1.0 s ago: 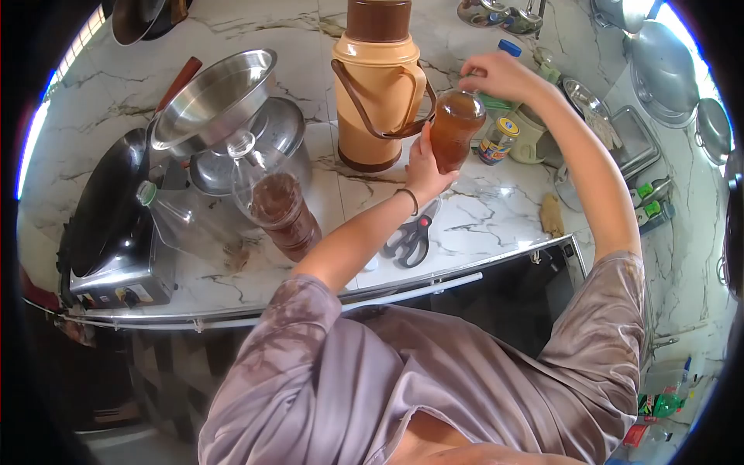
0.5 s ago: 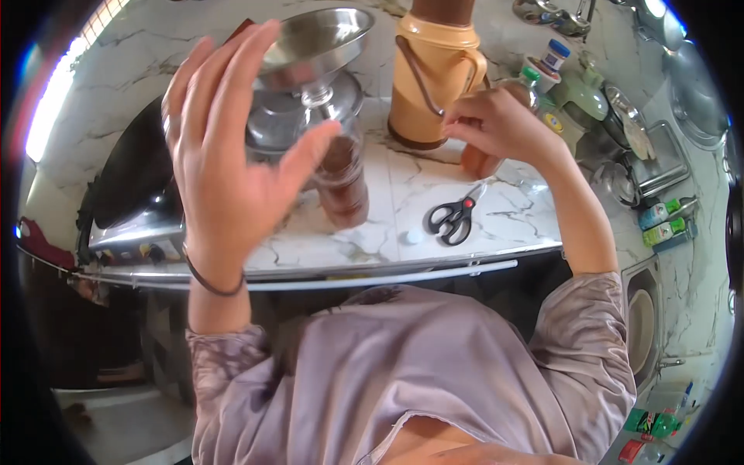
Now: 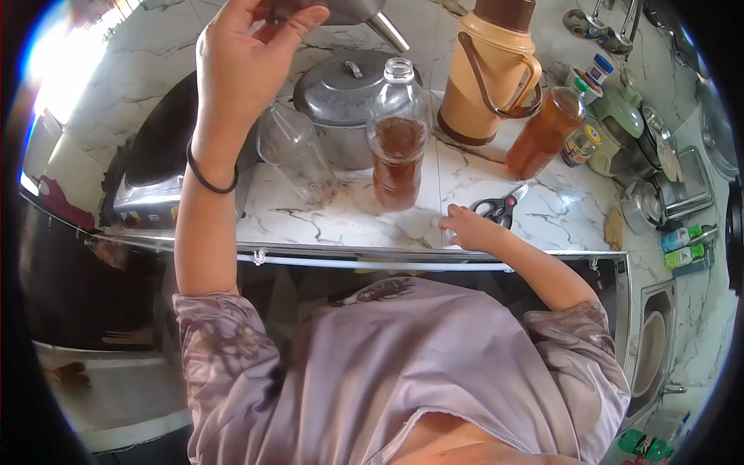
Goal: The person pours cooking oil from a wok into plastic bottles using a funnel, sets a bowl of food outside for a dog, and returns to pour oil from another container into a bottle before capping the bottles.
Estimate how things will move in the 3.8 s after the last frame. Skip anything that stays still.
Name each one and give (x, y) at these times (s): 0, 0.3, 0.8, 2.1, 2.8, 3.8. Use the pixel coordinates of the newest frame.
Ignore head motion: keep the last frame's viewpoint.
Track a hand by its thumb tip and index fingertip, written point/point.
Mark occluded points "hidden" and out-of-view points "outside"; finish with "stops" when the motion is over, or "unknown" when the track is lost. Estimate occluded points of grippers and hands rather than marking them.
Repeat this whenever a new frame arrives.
steel funnel: (343, 10) (173, 36) (181, 134) (187, 117) stops
half-full clear plastic oil bottle: (398, 142) (398, 142) (398, 142) (446, 133) (528, 129) (559, 116)
white bottle cap: (448, 232) (469, 143) (397, 66) (463, 68) (550, 76) (578, 70)
left hand: (325, 11)/outside (163, 54)/(141, 58) (169, 126)/(154, 114) (453, 183)/(432, 138) (525, 177)/(505, 129) (555, 156)/(537, 115)
right hand: (452, 241)/(442, 229) (477, 159)/(469, 133) (413, 68)/(387, 57) (472, 75)/(448, 57) (574, 156)/(584, 148) (563, 167)/(566, 161)

